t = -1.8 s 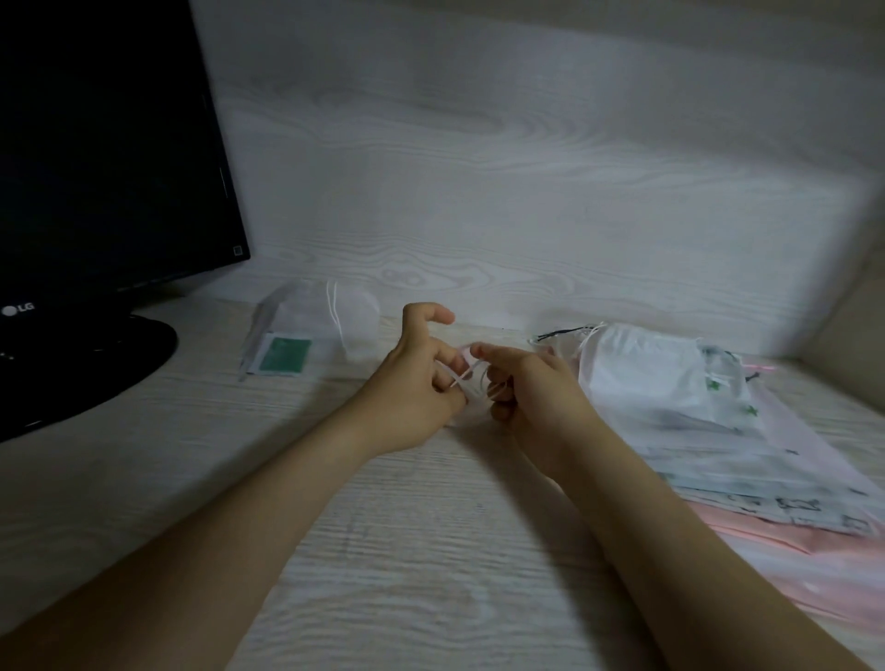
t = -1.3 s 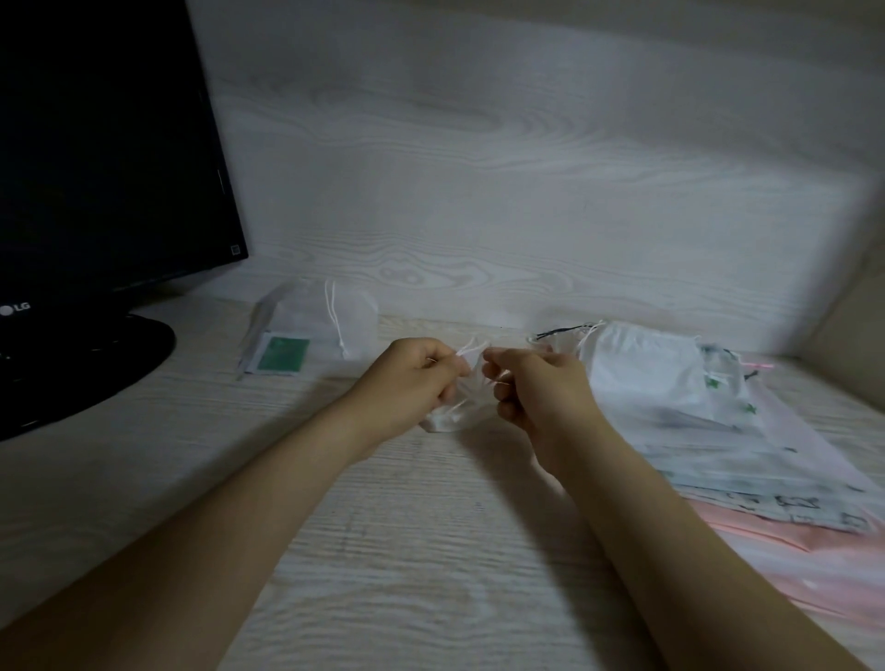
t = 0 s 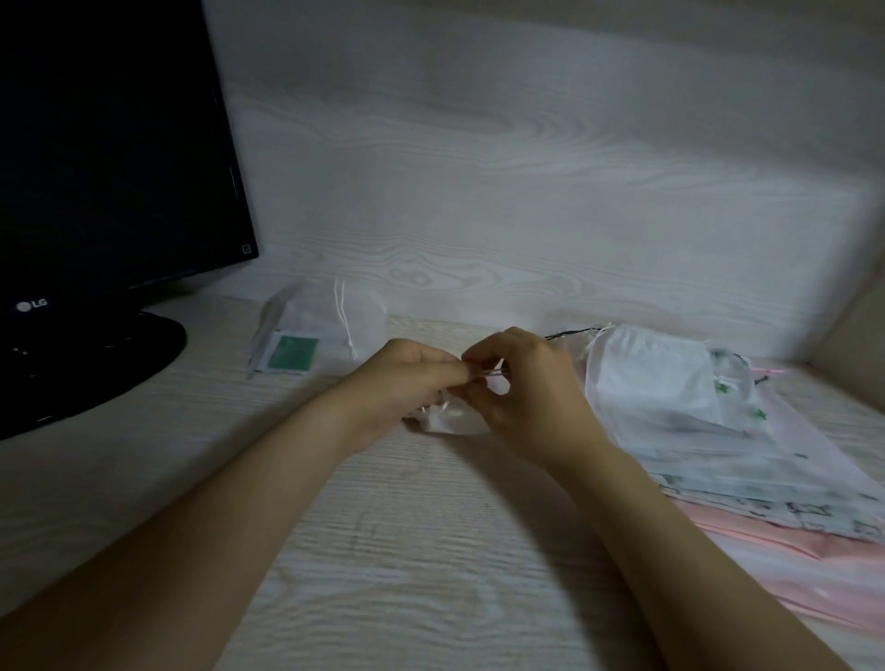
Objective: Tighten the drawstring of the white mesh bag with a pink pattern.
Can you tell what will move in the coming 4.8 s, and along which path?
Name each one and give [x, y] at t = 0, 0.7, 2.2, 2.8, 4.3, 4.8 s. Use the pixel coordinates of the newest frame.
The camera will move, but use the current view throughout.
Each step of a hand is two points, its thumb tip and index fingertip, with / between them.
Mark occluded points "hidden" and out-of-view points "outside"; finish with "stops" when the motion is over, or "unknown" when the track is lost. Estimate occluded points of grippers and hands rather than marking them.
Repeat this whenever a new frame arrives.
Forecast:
white mesh drawstring bag with pink pattern: [456, 407] [461, 361] [462, 360] [463, 363] [474, 372] [467, 386]
left hand: [483, 368]/[484, 388] [457, 373]/[455, 377] [437, 363]/[432, 378] [447, 359]/[440, 365] [461, 335]/[447, 355] [451, 352]/[463, 376]
right hand: [456, 380]/[463, 362] [468, 364]/[460, 384] [500, 361]/[492, 366] [488, 360]/[495, 374] [464, 369]/[488, 387] [461, 361]/[460, 355]

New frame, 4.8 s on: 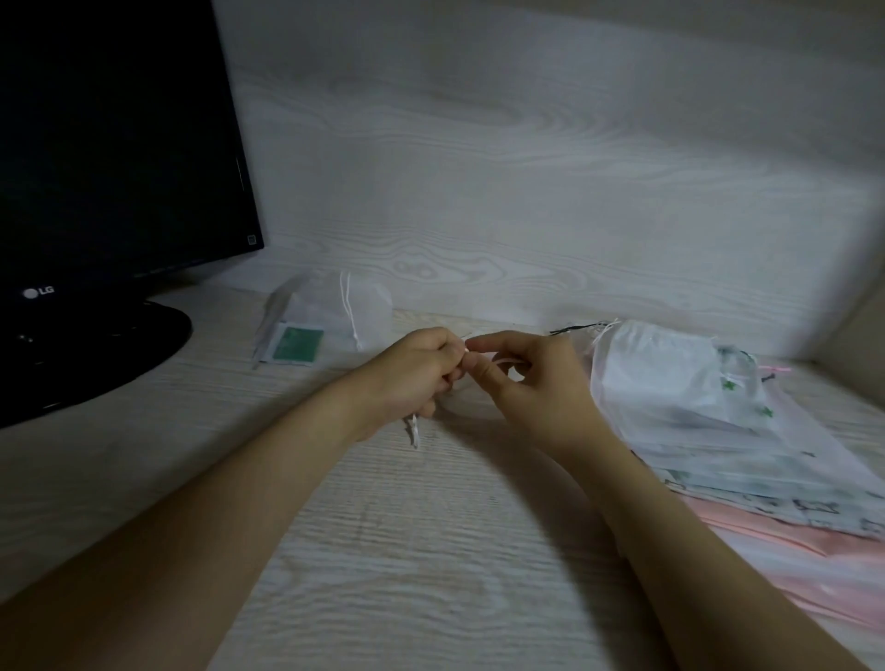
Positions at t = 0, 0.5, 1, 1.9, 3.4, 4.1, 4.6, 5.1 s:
left hand: [457, 345]/[469, 369] [473, 343]/[473, 365] [483, 358]/[482, 369] [467, 363]/[474, 376] [463, 365]/[473, 332] [482, 365]/[485, 343] [441, 306]/[448, 345] [475, 329]/[478, 347]
right hand: [467, 354]/[466, 347] [481, 349]/[480, 364] [495, 351]/[490, 362] [511, 339]/[509, 287] [479, 357]/[474, 367] [487, 357]/[477, 363] [497, 350]/[492, 358] [488, 351]/[479, 353]

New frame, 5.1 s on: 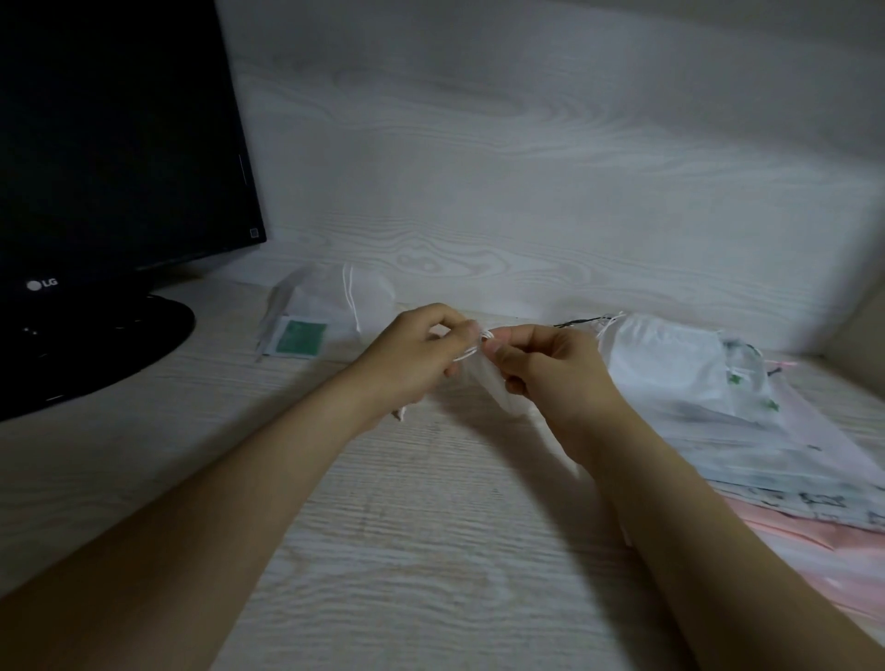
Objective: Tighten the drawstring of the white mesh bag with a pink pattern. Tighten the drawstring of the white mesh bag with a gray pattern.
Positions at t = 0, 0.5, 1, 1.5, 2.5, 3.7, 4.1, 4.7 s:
white mesh drawstring bag with pink pattern: [487, 371] [479, 368] [484, 368] [486, 366] [485, 343] [364, 298] [349, 300] [330, 316]
left hand: [479, 322]/[481, 340] [449, 314]/[453, 335] [442, 309]/[419, 348] [410, 323]/[420, 329] [456, 348]/[462, 287] [307, 275]/[298, 245] [325, 340]/[332, 308] [498, 381]/[513, 382]
right hand: [491, 344]/[482, 345] [486, 348]/[489, 340] [504, 350]/[502, 344] [526, 340]/[514, 338] [535, 337]/[515, 314] [402, 348]/[385, 299] [394, 361]/[378, 320] [572, 354]/[573, 339]

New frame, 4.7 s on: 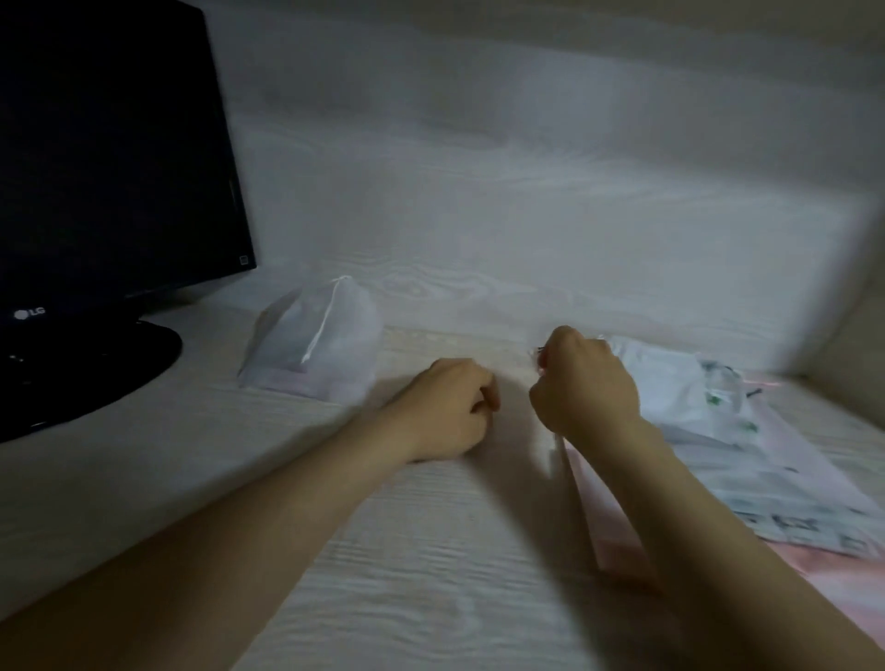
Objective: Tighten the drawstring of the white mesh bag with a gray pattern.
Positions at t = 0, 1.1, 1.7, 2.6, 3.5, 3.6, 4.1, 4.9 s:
white mesh drawstring bag with gray pattern: [658, 382] [633, 353] [451, 336] [453, 374] [455, 367] [458, 369] [460, 374] [454, 367]
left hand: [480, 405]/[496, 406] [506, 409]/[523, 405] [434, 355]/[442, 269] [407, 359]/[424, 363] [407, 349]/[403, 356] [405, 348]/[405, 361] [397, 334]/[386, 378] [372, 333]/[373, 329]
right hand: [552, 378]/[553, 363] [586, 367]/[599, 369] [510, 382]/[470, 356] [510, 394]/[505, 353] [512, 354]/[504, 350] [515, 354]/[507, 363] [535, 356]/[515, 343] [552, 338]/[535, 341]

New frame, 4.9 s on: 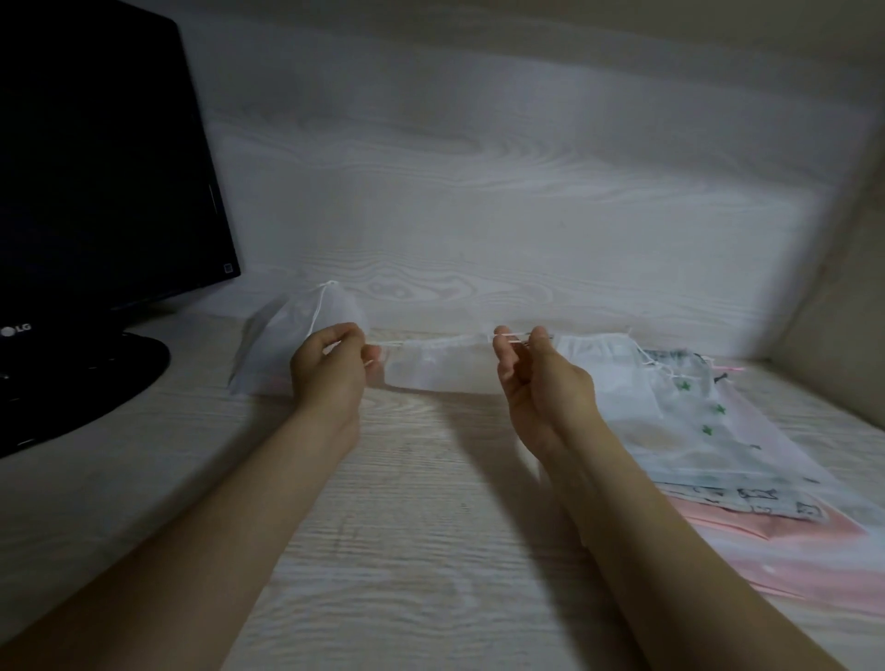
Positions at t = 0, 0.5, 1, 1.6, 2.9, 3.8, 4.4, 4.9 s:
white mesh drawstring bag with gray pattern: [440, 365] [432, 371] [436, 373] [446, 376] [423, 375] [444, 401] [447, 406] [464, 414]
left hand: [358, 335]/[359, 332] [383, 330]/[387, 330] [388, 361]/[371, 396] [408, 363]/[399, 380] [400, 355]/[406, 360] [412, 390]/[443, 336] [434, 399]/[456, 331] [450, 409]/[464, 407]
right hand: [530, 334]/[515, 337] [492, 348]/[486, 359] [486, 364]/[492, 382] [500, 354]/[524, 393] [440, 383]/[447, 368] [477, 379]/[457, 358] [454, 367]/[446, 374] [480, 349]/[462, 352]

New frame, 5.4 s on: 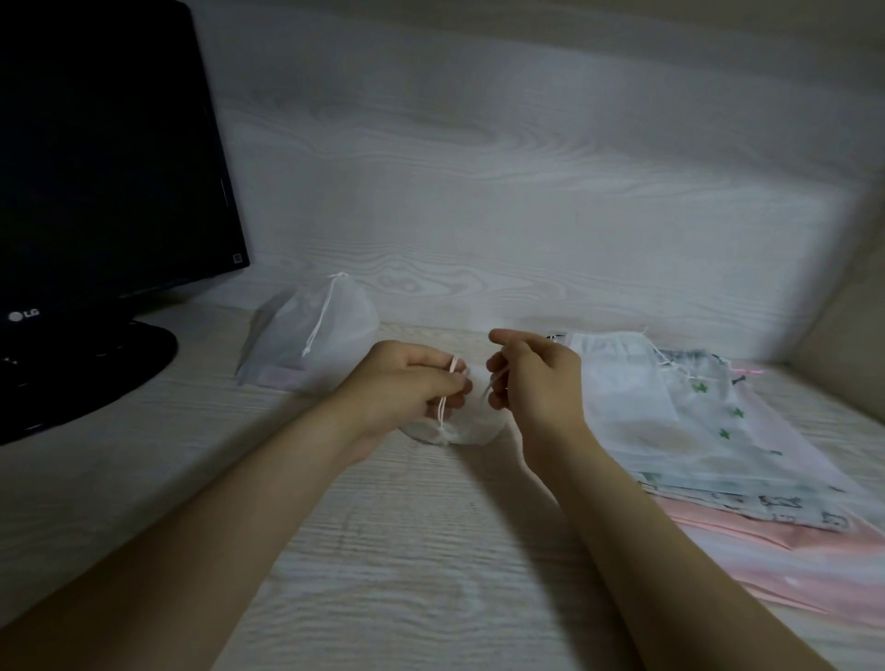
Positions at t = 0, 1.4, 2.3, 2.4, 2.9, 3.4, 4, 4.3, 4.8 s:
white mesh drawstring bag with gray pattern: [466, 412] [441, 407] [440, 376] [441, 376] [449, 385] [431, 383] stops
left hand: [461, 382]/[467, 372] [457, 370]/[459, 371] [450, 389]/[443, 341] [439, 387]/[443, 352] [434, 362]/[453, 360] [411, 315]/[426, 333] [386, 300]/[392, 323] [381, 319]/[385, 323] [350, 300]/[362, 296]
right hand: [514, 356]/[492, 338] [444, 386]/[442, 363] [466, 393]/[460, 405] [462, 394]/[457, 407] [464, 353]/[449, 370] [482, 352]/[467, 364] [470, 365]/[456, 371] [483, 355]/[479, 364] [509, 376]/[498, 385]

